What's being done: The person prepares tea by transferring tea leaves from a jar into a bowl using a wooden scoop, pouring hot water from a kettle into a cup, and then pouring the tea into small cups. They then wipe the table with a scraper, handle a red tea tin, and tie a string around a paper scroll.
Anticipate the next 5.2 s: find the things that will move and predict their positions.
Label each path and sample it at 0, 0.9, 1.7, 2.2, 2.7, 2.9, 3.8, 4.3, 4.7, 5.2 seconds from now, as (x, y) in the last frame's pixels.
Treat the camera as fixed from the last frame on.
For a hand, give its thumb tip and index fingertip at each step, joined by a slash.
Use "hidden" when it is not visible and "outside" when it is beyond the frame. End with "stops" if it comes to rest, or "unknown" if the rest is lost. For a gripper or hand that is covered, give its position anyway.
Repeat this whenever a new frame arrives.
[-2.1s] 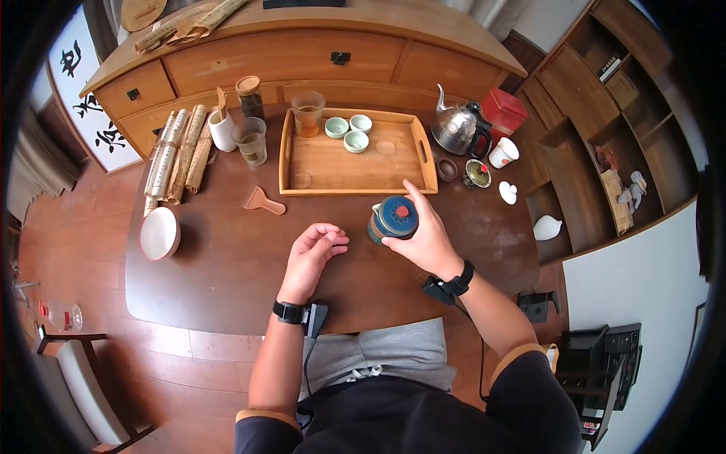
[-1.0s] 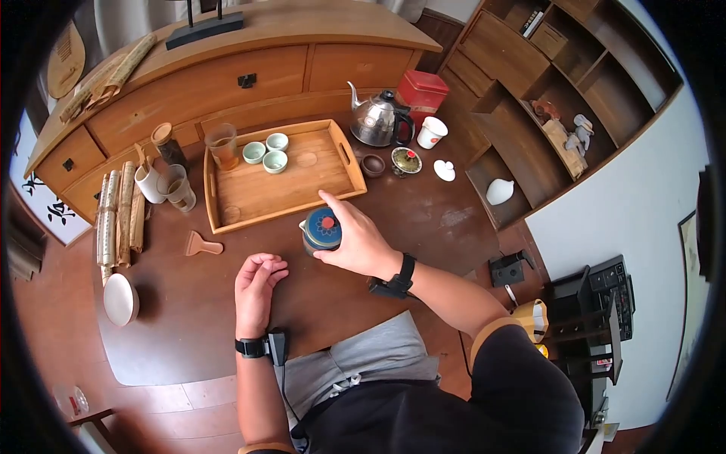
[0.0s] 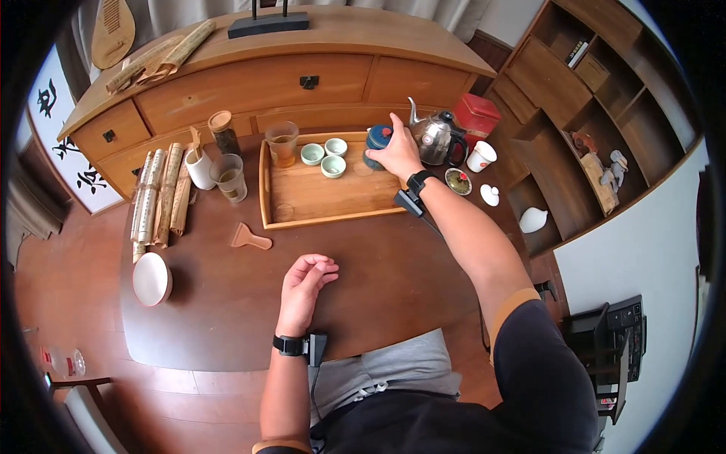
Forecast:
patterned gaiwan bowl: (457, 184) (457, 184) (460, 178) (431, 225) stops
green-gold gaiwan lid with red knob: (458, 180) (458, 180) (463, 175) (435, 222) stops
right hand: (370, 152)/(395, 114) (454, 162)/(468, 147) (451, 187)/(472, 158) (425, 240)/(438, 196) (429, 226)/(438, 216) (430, 220)/(435, 217) (435, 222)/(439, 218) (462, 160)/(463, 161) (467, 120)/(455, 135) (465, 123)/(456, 137)

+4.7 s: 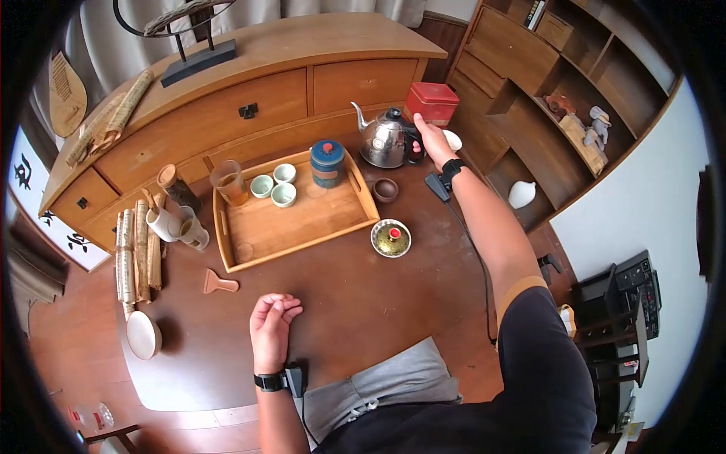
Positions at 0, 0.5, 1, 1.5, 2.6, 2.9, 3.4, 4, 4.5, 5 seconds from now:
steel gooseneck kettle: (387, 140) (388, 140) (389, 140) (390, 140) (422, 144) (434, 204) (362, 323) (344, 345) (343, 347) (375, 331)
right hand: (417, 113)/(408, 132) (415, 117)/(409, 134) (428, 121)/(425, 130) (419, 117)/(413, 132) (466, 130)/(455, 136) (497, 184)/(479, 184) (439, 306)/(421, 295) (409, 350)/(400, 326) (401, 348)/(393, 325) (442, 321)/(429, 302)

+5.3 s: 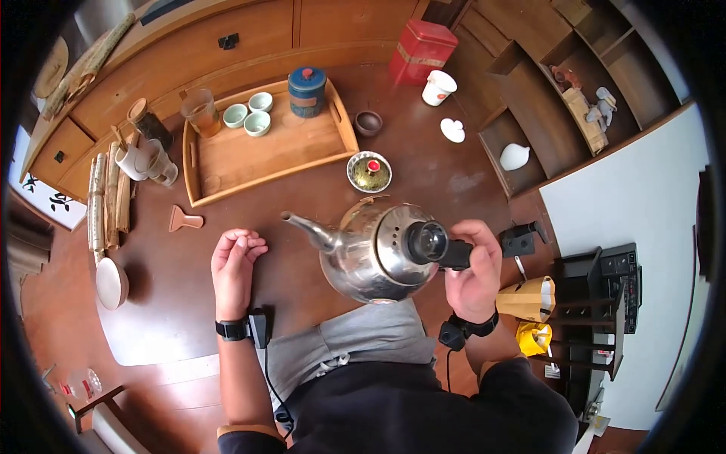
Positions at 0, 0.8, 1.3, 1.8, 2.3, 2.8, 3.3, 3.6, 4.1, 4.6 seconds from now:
steel gooseneck kettle: (380, 250) (405, 75) (372, 67) stops
left hand: (241, 238)/(246, 233) (240, 239)/(246, 233) (240, 238)/(244, 232) (240, 239)/(244, 232) (240, 239)/(244, 233) (239, 239)/(245, 233) (224, 239)/(231, 237) (223, 241)/(230, 238) (221, 243)/(227, 238) (216, 244)/(223, 241)
right hand: (487, 249)/(455, 225) (470, 73)/(452, 80) (421, 50)/(407, 59) (416, 51)/(406, 59) (415, 58)/(408, 63) (418, 175)/(416, 177) (422, 194)/(417, 199) (433, 195)/(422, 198) (433, 194)/(417, 194) (433, 193)/(417, 194)

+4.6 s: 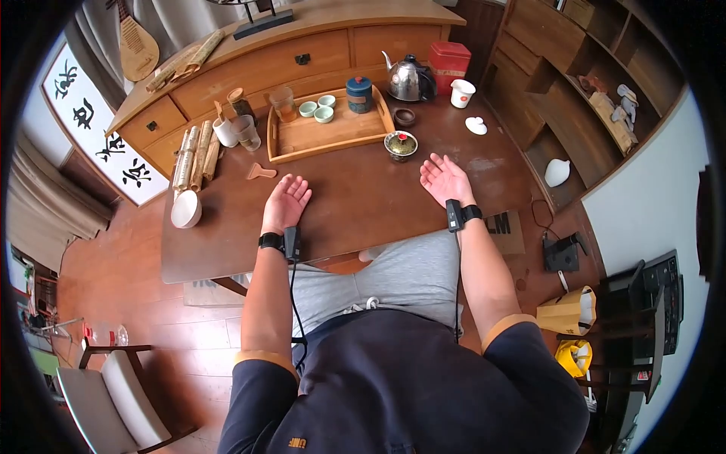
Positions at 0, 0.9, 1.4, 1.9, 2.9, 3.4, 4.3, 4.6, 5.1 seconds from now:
green-gold gaiwan lid with red knob: (400, 142) (400, 142) (400, 142) (400, 142) (400, 142) (400, 142) (400, 142) (400, 140) (411, 132)
right hand: (446, 156)/(434, 157) (446, 156)/(434, 157) (446, 156)/(433, 156) (447, 156)/(434, 157) (446, 156)/(432, 155) (441, 155)/(430, 157) (403, 134)/(407, 120) (399, 134)/(400, 124) (414, 124)/(417, 117)

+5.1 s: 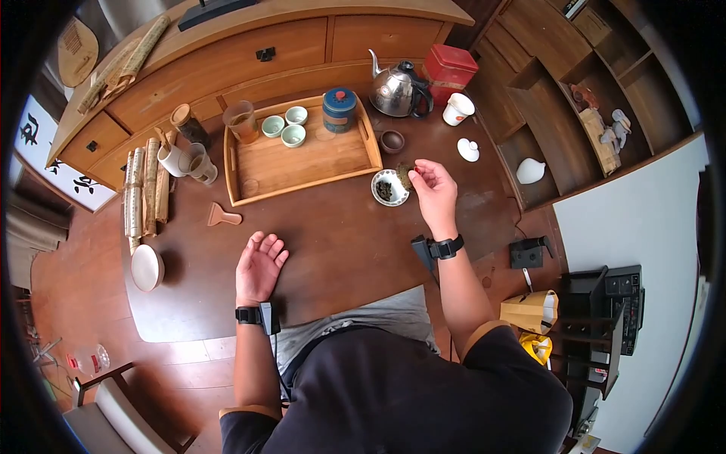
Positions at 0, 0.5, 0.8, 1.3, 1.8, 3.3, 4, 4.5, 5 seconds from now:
green-gold gaiwan lid with red knob: (405, 176) (389, 186) (389, 186) (386, 187) (386, 187) hidden (395, 187) (395, 182) (326, 211)
clear plastic cup: (242, 121) (242, 121) (242, 121) (242, 121) (242, 121) (344, 152) (437, 189) (430, 182) (416, 178)
left hand: (249, 241)/(260, 236) (250, 243)/(260, 235) (250, 244)/(260, 235) (250, 243)/(260, 236) (249, 243)/(261, 236) (275, 232)/(286, 226) (396, 194)/(390, 176) (395, 184)/(388, 172) (321, 209)/(318, 202)
right hand: (412, 173)/(416, 163) (391, 186)/(394, 175) (387, 189)/(393, 177) (268, 174)/(286, 139) (228, 140)/(261, 100) (332, 180)/(358, 133) (433, 206)/(449, 177) (429, 200)/(443, 169) (422, 196)/(427, 163)

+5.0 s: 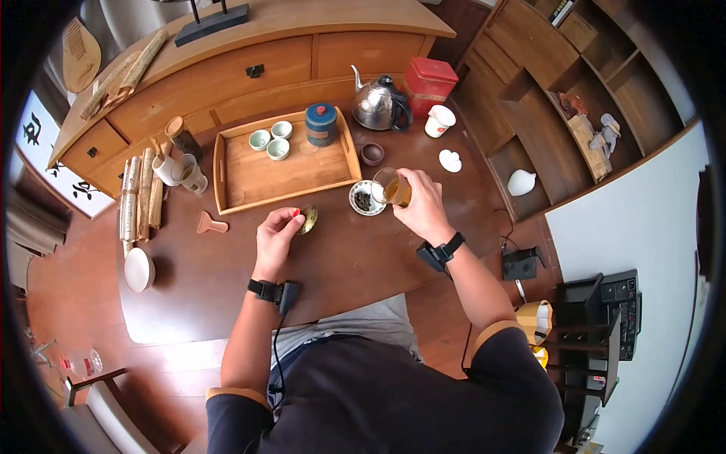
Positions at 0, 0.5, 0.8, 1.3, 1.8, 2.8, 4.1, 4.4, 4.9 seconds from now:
green-gold gaiwan lid with red knob: (305, 219) (292, 230) (292, 231) (289, 229) (289, 230) (286, 231) (285, 230) (284, 231) (240, 248)
clear plastic cup: (392, 187) (384, 187) (381, 190) (376, 194) (372, 189) (366, 194) (383, 175) (327, 146) (239, 155)
left hand: (300, 217)/(298, 211) (285, 227)/(288, 223) (286, 228)/(288, 224) (283, 228)/(284, 221) (282, 229)/(283, 222) (280, 229)/(281, 223) (278, 229)/(279, 222) (277, 230)/(279, 222) (232, 245)/(236, 238)
right hand: (398, 204)/(401, 172) (396, 201)/(391, 170) (396, 204)/(389, 173) (397, 206)/(384, 177) (393, 199)/(377, 171) (394, 200)/(371, 175) (390, 193)/(387, 162) (324, 171)/(332, 136) (233, 173)/(247, 146)

